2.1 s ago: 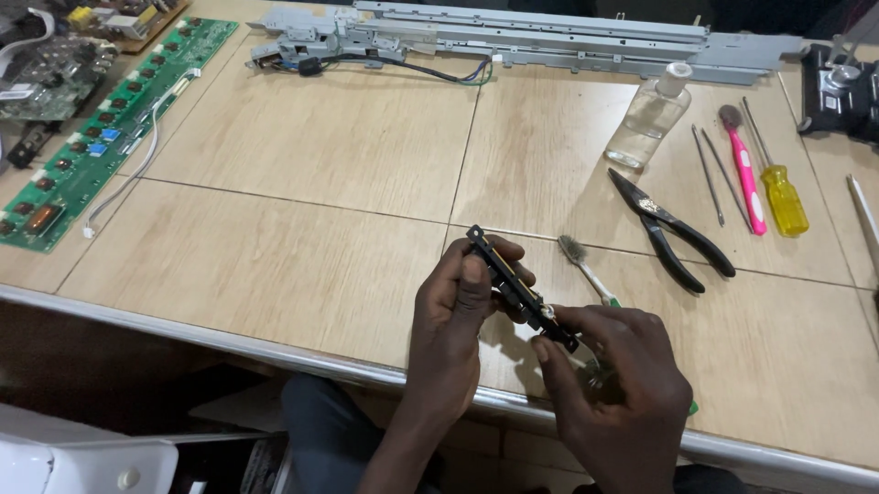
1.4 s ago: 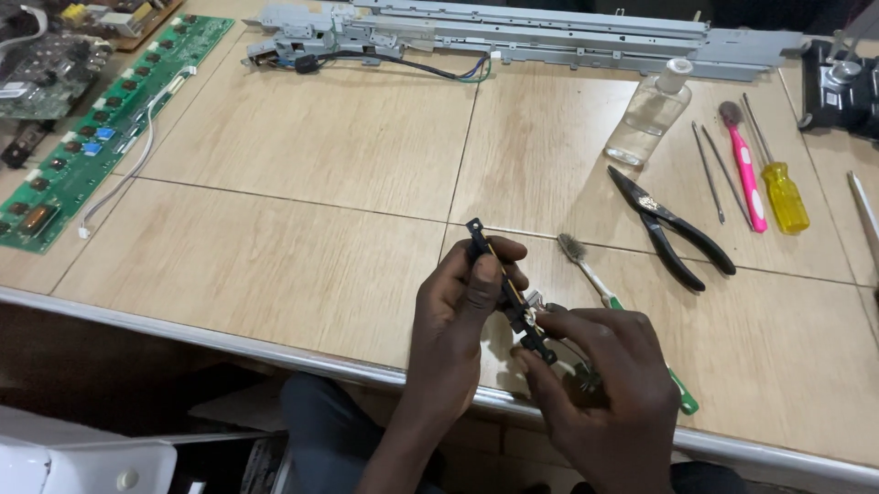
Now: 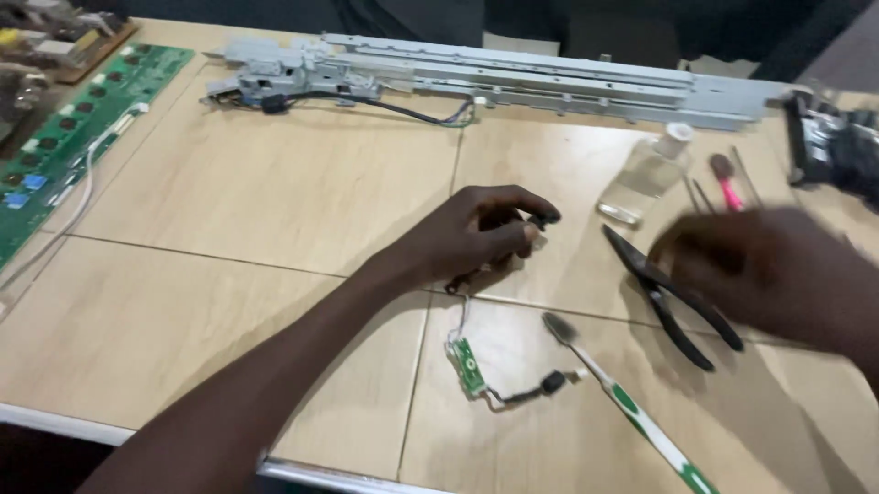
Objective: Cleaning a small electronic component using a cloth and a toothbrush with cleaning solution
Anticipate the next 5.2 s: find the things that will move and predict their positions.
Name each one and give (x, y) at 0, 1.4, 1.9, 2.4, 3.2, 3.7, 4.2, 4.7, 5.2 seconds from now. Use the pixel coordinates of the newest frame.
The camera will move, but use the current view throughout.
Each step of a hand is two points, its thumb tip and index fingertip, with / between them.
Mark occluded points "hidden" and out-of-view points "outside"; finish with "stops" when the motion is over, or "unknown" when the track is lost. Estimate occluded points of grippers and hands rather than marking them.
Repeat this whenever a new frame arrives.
clear bottle with white cap: (644, 178) (623, 201) (623, 195) (620, 197) (620, 195) (619, 197) (621, 196) (624, 193) (661, 175)
right hand: (673, 257)/(665, 266) (630, 214)/(606, 175) (646, 210)/(603, 174) (639, 206)/(597, 176) (640, 207)/(600, 174) (638, 206)/(599, 178) (644, 202)/(596, 181) (632, 211)/(613, 164) (633, 207)/(681, 174)

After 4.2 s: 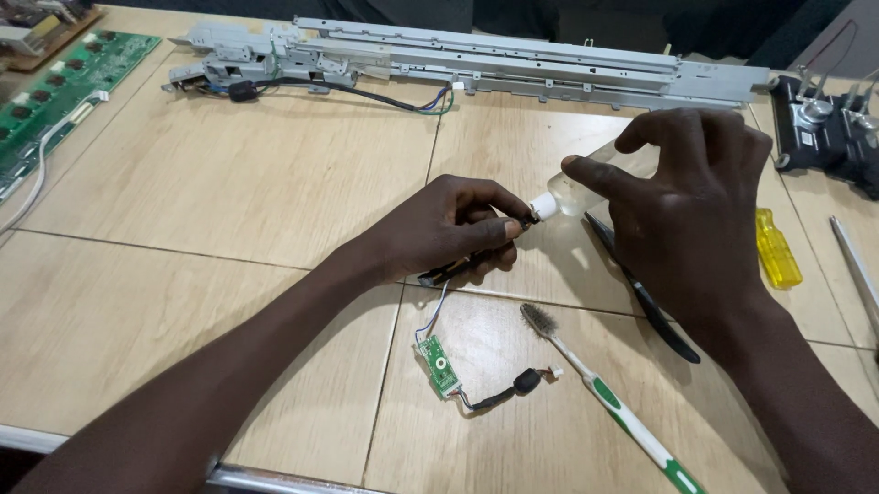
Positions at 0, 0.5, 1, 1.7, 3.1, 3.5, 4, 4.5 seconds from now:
black electronic component with small wired green board: (475, 257) (476, 256) (469, 244) (471, 246) (470, 246) (475, 240) (451, 206) (457, 202)
clear bottle with white cap: (596, 177) (600, 175) (639, 157) stops
green and white toothbrush: (608, 398) (608, 398) (608, 398) (623, 387) (592, 275) (616, 262) (541, 339) (456, 349)
left hand: (519, 225)/(533, 224) (521, 224)/(533, 224) (511, 216)/(519, 206) (510, 232)/(520, 224) (512, 230)/(520, 214) (510, 222)/(524, 202) (470, 133)/(477, 166) (451, 136)/(468, 169)
right hand: (622, 186)/(570, 162) (610, 196)/(588, 144) (612, 193)/(661, 157) (642, 398)/(650, 383) (585, 281)/(579, 252) (604, 267)/(595, 241) (556, 344)/(556, 313) (471, 365)/(468, 336)

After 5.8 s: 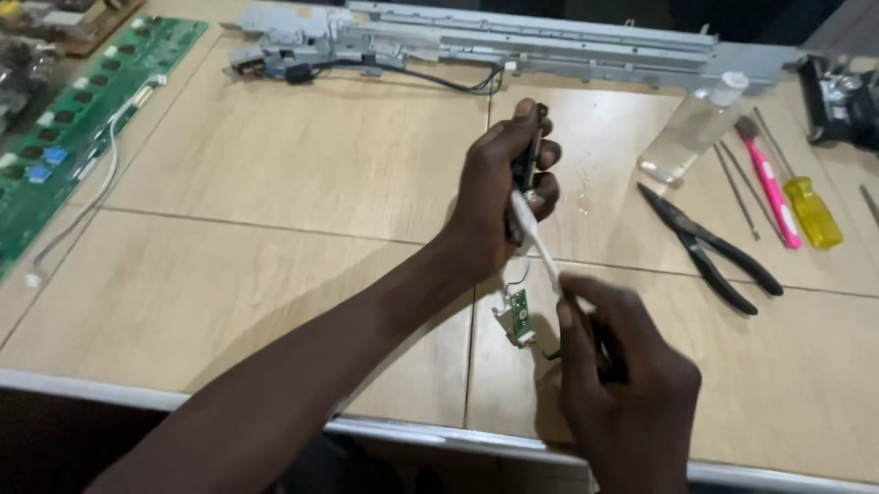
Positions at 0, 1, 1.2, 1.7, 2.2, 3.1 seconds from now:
black electronic component with small wired green board: (526, 172) (521, 165) (520, 168) (537, 188) (519, 175) (517, 187)
green and white toothbrush: (566, 296) (596, 338) (548, 277) (564, 246) (569, 311) (544, 276)
left hand: (526, 99)/(540, 135) (514, 71)/(546, 122) (520, 78)/(546, 137) (539, 99)/(569, 151) (514, 87)/(555, 134) (515, 97)/(553, 150)
right hand: (565, 318)/(566, 297) (603, 368)/(598, 321) (558, 308)/(549, 262) (567, 269)/(560, 231) (577, 348)/(564, 299) (553, 309)/(540, 271)

